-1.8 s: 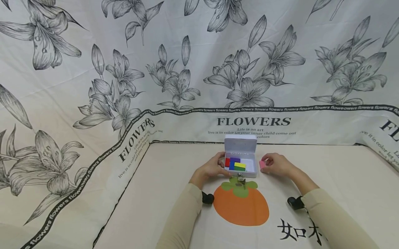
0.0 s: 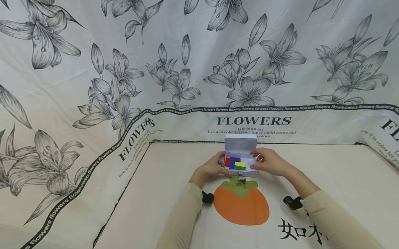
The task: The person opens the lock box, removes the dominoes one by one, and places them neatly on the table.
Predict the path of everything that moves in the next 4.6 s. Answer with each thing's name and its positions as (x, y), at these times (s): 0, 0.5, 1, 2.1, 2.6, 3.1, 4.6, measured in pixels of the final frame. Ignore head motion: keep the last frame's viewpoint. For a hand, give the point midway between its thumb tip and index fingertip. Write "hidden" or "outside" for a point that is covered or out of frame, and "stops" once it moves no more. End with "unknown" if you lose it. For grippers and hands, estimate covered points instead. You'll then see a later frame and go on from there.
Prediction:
right hand: (256, 160) (248, 161) (245, 164) stops

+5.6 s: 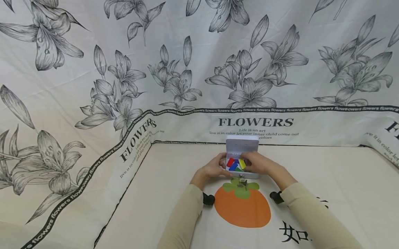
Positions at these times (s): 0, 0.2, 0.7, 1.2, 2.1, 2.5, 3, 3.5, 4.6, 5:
yellow domino: (242, 163) (242, 163) (240, 162) (241, 162) (240, 158) (244, 155) (251, 156) (258, 158) (273, 164) (273, 165)
right hand: (247, 165) (247, 164) (246, 164) (245, 164) (246, 159) (249, 156) (255, 157) (263, 159) (277, 165) (277, 166)

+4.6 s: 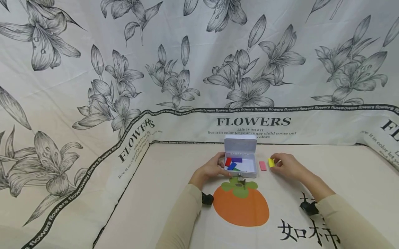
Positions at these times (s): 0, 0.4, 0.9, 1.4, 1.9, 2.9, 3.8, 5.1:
right hand: (275, 164) (275, 165) (275, 166) (274, 164) (272, 163) (252, 161) (243, 167) (246, 167)

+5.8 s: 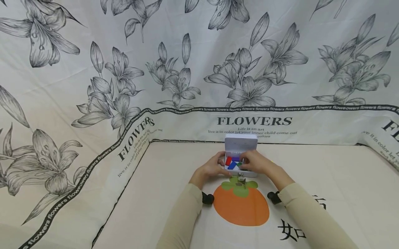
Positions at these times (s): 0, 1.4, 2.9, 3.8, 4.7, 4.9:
green domino: (239, 164) (241, 165) (239, 161) (245, 161) (257, 162) (260, 163)
right hand: (246, 166) (247, 167) (243, 162) (249, 162) (261, 163) (265, 164)

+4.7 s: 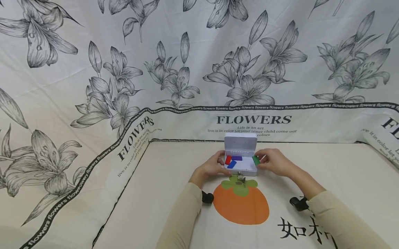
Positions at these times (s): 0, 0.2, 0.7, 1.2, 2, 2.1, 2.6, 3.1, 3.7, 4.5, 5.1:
green domino: (256, 160) (260, 161) (269, 163) (277, 163) stops
right hand: (261, 161) (264, 163) (273, 165) (281, 165) (284, 164) (284, 164) (284, 164) (284, 163) (285, 164) (272, 164) (252, 164)

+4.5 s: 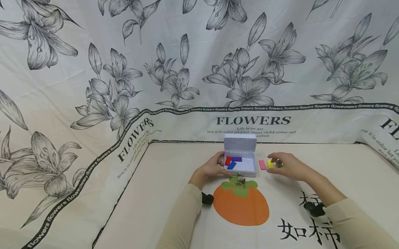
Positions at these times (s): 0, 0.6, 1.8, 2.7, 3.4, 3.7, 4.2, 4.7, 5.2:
blue domino: (231, 165) (231, 165) (232, 164) (233, 163) (233, 163) (233, 163) (235, 161) (239, 160) (245, 159)
right hand: (272, 165) (252, 165) (237, 165) (238, 165) (237, 165) (237, 165) (239, 163) (244, 162) (250, 161)

